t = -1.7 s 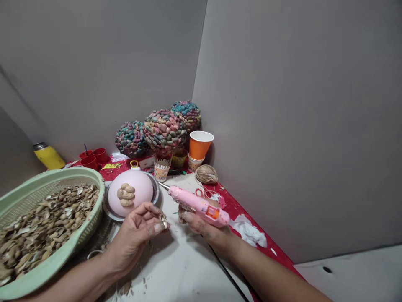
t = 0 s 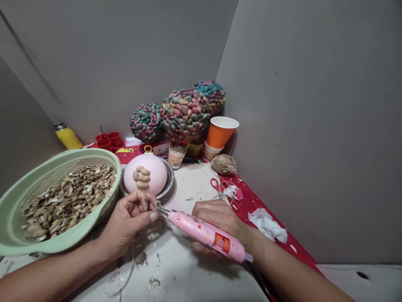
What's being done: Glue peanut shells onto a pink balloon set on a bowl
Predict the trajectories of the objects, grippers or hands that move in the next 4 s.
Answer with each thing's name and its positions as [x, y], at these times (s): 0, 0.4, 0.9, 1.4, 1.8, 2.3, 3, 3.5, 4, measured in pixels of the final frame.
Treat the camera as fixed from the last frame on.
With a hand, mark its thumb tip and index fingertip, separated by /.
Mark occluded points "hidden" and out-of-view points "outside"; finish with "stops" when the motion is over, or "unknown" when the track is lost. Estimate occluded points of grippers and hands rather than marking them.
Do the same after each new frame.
left hand: [159, 214]/[145, 211] [159, 215]/[145, 211] [159, 215]/[144, 212] [158, 214]/[143, 213] [155, 211]/[141, 211] [153, 209]/[140, 208] [151, 206]/[139, 205] [152, 206]/[140, 206] [157, 208]/[144, 211]
right hand: [187, 247]/[199, 236] [187, 246]/[200, 236] [187, 239]/[204, 236] [188, 236]/[203, 234] [187, 236]/[202, 234] [187, 237]/[203, 235] [187, 235]/[204, 235] [187, 236]/[203, 235] [185, 238]/[203, 237]

